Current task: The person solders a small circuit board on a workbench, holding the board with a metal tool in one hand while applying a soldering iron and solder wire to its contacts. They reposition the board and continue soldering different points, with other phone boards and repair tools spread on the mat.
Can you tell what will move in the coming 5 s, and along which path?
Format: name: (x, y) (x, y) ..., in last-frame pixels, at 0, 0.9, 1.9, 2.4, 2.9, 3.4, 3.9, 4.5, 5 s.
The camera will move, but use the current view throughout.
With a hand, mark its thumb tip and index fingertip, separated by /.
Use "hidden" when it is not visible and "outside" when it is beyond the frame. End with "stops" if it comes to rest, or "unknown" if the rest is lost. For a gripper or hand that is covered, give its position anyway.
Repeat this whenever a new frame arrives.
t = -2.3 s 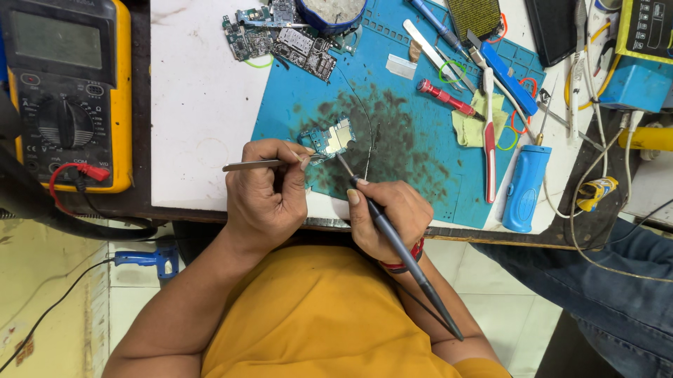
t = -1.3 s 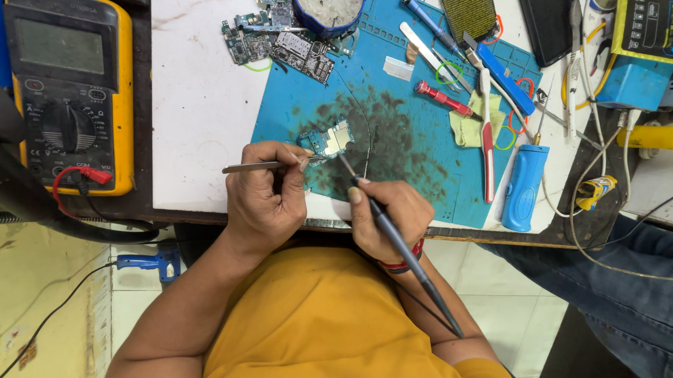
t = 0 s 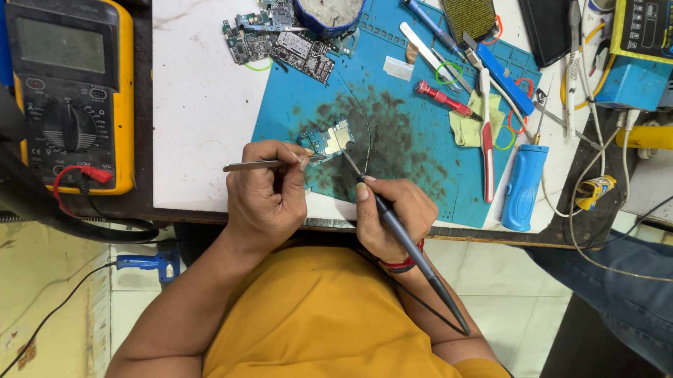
gray-blue soldering iron: (404, 237) (403, 237) (395, 240) (398, 240) (389, 241) stops
right hand: (362, 183)/(371, 182) (362, 183)/(370, 185) (354, 187)/(363, 186) (355, 185)/(364, 185) (351, 189)/(360, 187) stops

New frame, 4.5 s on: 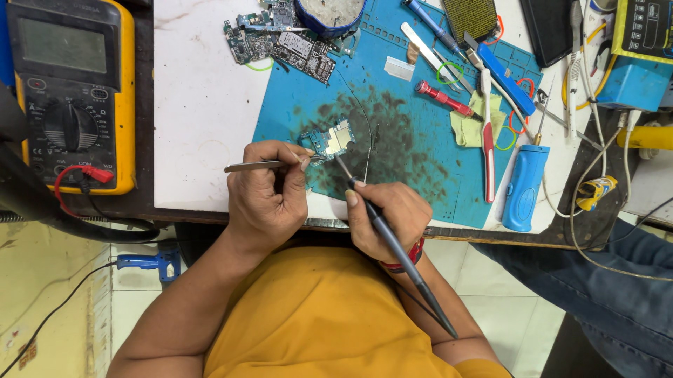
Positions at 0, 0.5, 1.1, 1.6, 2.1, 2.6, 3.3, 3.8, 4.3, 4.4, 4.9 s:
small teal circuit board with metal shields: (328, 141) (327, 141) (328, 141) (328, 139) (330, 134) (327, 140) (323, 154) stops
metal tweezers: (272, 164) (272, 164) (272, 164) (274, 158) (269, 134) (272, 145) (275, 145) (272, 151) stops
gray-blue soldering iron: (391, 240) (386, 241) (394, 239) (400, 238) (378, 209) (370, 180) (409, 223) stops
left hand: (305, 158)/(289, 154) (306, 158)/(289, 154) (306, 159)/(290, 155) (304, 153)/(288, 148) (300, 136)/(286, 127) (297, 145)/(286, 135) (308, 144)/(292, 135) (306, 149)/(289, 142) stops
right hand: (350, 189)/(360, 186) (350, 190)/(358, 188) (356, 186)/(365, 185) (361, 180)/(369, 181) (354, 162)/(360, 147) (350, 147)/(353, 123) (361, 177)/(370, 174) stops

